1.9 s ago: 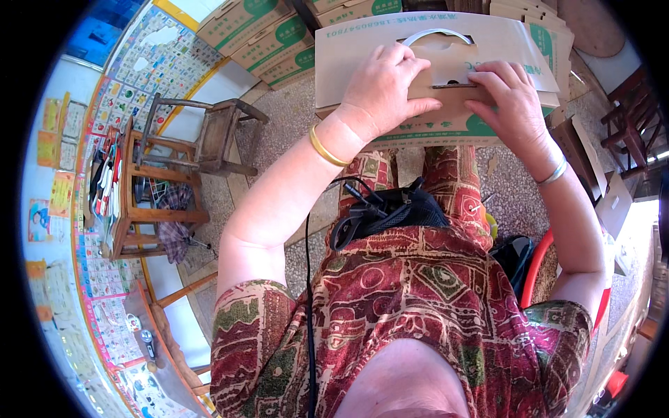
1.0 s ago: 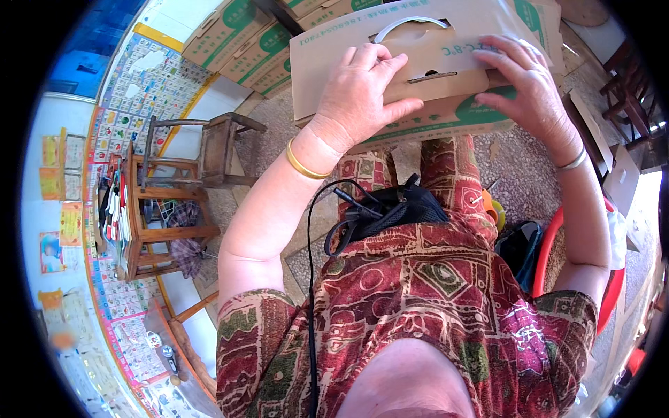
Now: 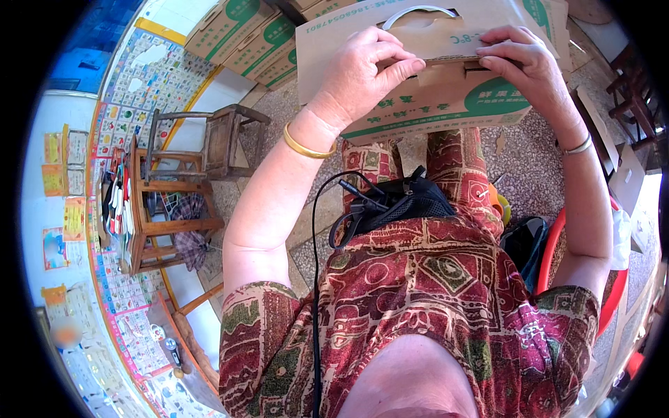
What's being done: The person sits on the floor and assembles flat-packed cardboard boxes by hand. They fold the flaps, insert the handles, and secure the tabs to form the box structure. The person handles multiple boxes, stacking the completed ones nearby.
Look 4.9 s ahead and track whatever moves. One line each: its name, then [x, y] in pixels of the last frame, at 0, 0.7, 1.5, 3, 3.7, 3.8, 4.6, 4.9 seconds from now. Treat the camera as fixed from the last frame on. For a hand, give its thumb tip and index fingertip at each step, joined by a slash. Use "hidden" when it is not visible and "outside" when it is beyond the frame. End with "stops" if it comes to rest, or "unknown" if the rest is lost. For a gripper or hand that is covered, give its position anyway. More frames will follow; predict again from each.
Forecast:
left hand: [421, 72]/[411, 60] [399, 80]/[410, 65] unknown
right hand: [489, 62]/[484, 50] [496, 75]/[489, 50] [434, 105]/[427, 74] [431, 108]/[427, 91] [432, 105]/[425, 85] [433, 109]/[426, 84] [502, 109]/[497, 92] [481, 91]/[475, 75]

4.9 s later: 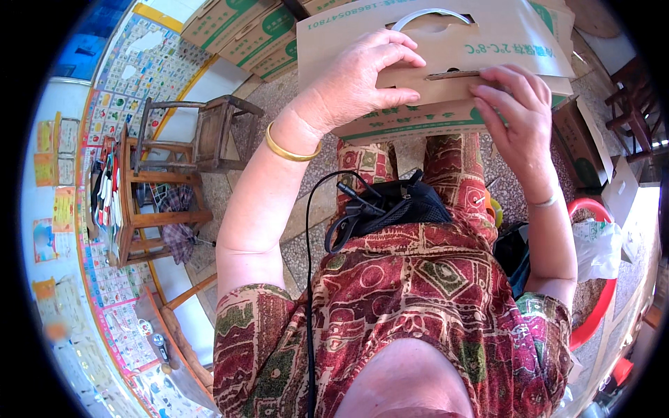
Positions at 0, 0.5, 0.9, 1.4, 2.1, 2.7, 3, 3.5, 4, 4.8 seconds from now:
left hand: [414, 94]/[418, 65] [438, 66]/[433, 56] [436, 59]/[430, 51] [433, 62]/[430, 53] [410, 51]/[413, 47] [400, 74]/[397, 55] [390, 86]/[387, 60] [396, 84]/[398, 69] [396, 80]/[398, 74] [396, 81]/[398, 76]
right hand: [486, 100]/[483, 84] [477, 90]/[474, 68] [496, 82]/[491, 63] [497, 76]/[496, 61] [494, 59]/[496, 52] [497, 64]/[497, 55] [498, 65]/[497, 56] [495, 62]/[495, 53] [493, 70]/[492, 61] [489, 70]/[488, 60]

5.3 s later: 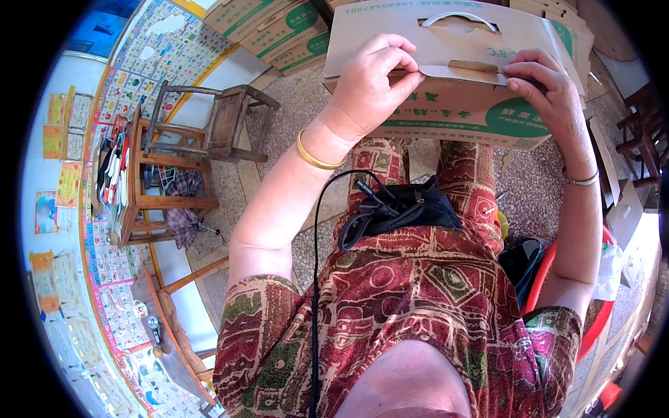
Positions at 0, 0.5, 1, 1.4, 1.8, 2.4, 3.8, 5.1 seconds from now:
left hand: [416, 76]/[409, 71] [419, 74]/[409, 69] [418, 72]/[409, 67] [419, 74]/[417, 57] [433, 76]/[422, 60] [437, 78]/[425, 58] [426, 58]/[437, 51] [427, 54]/[425, 47]
right hand: [509, 82]/[510, 71] [505, 87]/[505, 65] [486, 82]/[472, 53] [479, 81]/[435, 64] [477, 79]/[437, 60] [479, 82]/[441, 60] [503, 72]/[484, 52] [456, 49]/[454, 42]

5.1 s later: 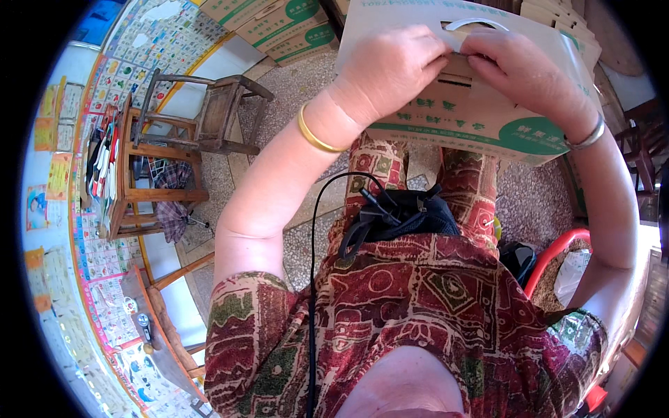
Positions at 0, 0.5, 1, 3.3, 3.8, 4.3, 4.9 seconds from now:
left hand: [441, 62]/[439, 54] [443, 69]/[441, 61] [440, 64]/[438, 60] [436, 66]/[438, 47] [441, 64]/[435, 50] [448, 55]/[434, 47] [440, 81]/[438, 65]
right hand: [472, 60]/[469, 51] [472, 66]/[470, 62] [464, 75]/[465, 64] [496, 49]/[503, 48] [495, 54]/[496, 51] [494, 55]/[497, 53] [492, 64]/[495, 57]

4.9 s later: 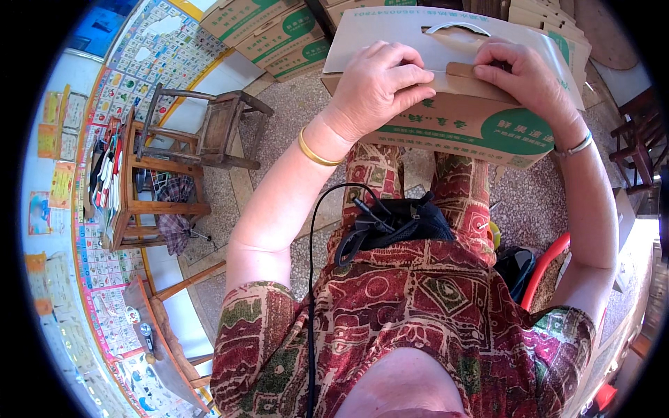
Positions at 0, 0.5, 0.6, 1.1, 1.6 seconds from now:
left hand: [427, 92]/[424, 77] [425, 94]/[424, 75] [424, 89]/[417, 70] [415, 88]/[408, 77] [418, 82]/[418, 65]
right hand: [476, 72]/[480, 65] [468, 86]/[468, 60] [468, 82]/[468, 56] [462, 85]/[457, 58] [458, 86]/[455, 57]

